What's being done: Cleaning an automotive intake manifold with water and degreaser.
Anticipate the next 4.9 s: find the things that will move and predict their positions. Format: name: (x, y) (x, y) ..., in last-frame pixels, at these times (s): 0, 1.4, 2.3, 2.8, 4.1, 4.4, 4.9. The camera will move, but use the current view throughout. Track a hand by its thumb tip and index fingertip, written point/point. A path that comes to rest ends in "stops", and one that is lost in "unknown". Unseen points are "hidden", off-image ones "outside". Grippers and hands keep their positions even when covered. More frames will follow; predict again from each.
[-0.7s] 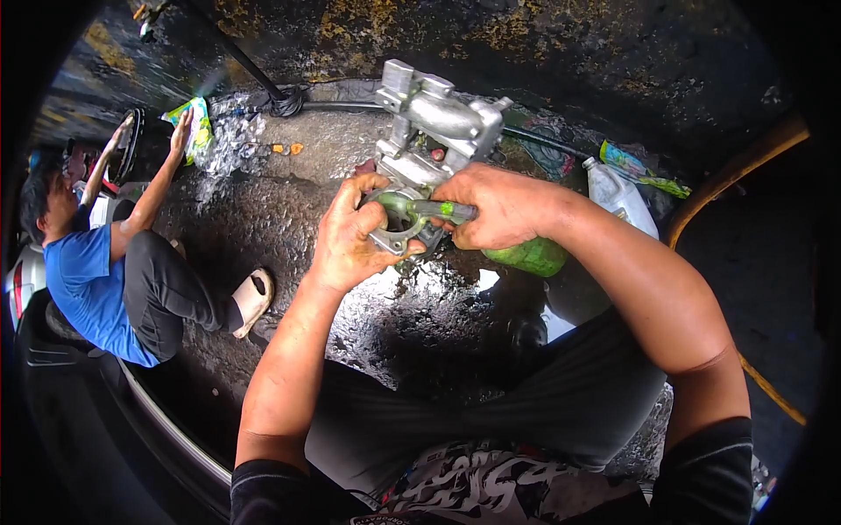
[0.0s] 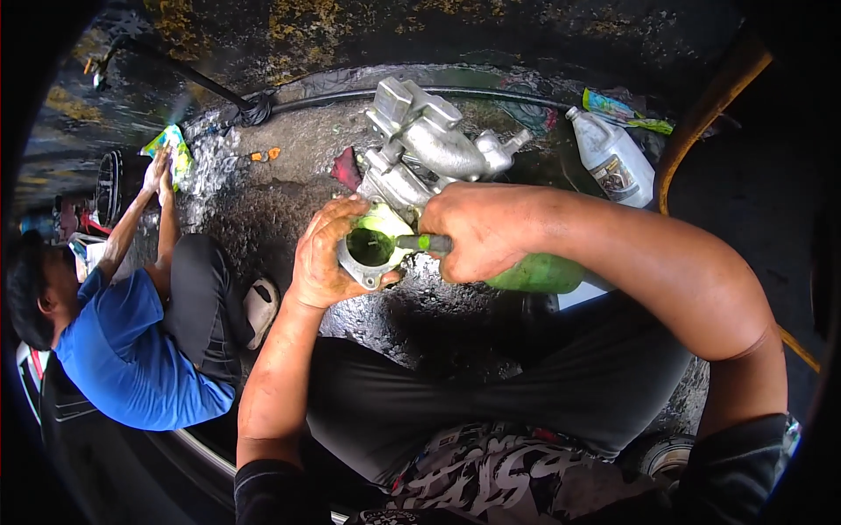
silver aluminum intake manifold: (414, 171) (370, 135) (360, 137) (371, 123) (379, 131) (397, 137) (382, 178)
green degreaser spray bottle: (526, 269) (452, 257) (418, 236) (400, 229) (515, 208) (574, 184) (531, 149)
left hand: (399, 273)/(360, 220) (311, 139)/(321, 142) (342, 152)/(316, 133) (346, 105)/(326, 127) (320, 149)/(312, 164) (319, 171)/(316, 175) (291, 206)/(281, 168)
right hand: (453, 262)/(454, 249) (405, 234)/(395, 207) (394, 227)/(387, 185) (383, 223)/(375, 191) (470, 180)/(460, 166) (532, 145)/(519, 128) (508, 126)/(508, 109)

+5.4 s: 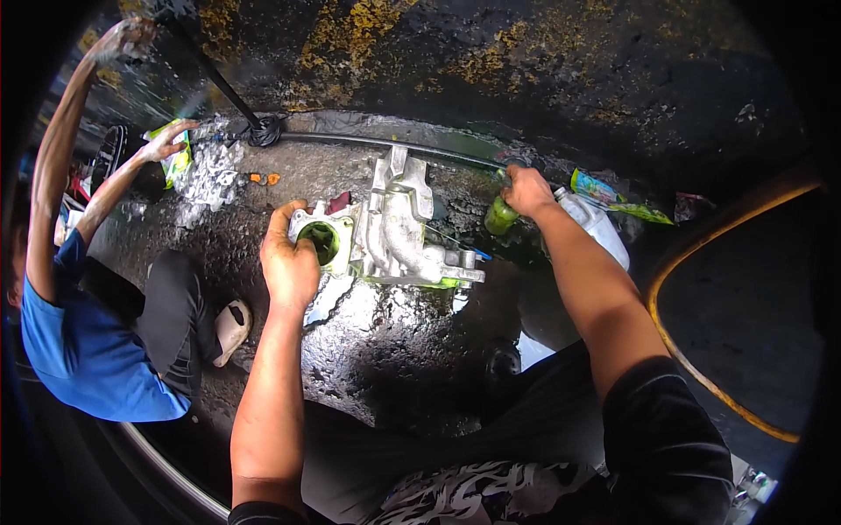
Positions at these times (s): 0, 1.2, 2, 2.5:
silver aluminum intake manifold: (388, 236) (348, 320) (203, 516) (130, 496)
green degreaser spray bottle: (502, 213) (471, 183) stops
left hand: (300, 244)/(303, 207) (321, 360)/(293, 322) (200, 499)/(209, 486) (133, 490)/(139, 485)
right hand: (506, 194)/(510, 175) (377, 342)/(355, 278) outside/(169, 495) outside/(121, 488)

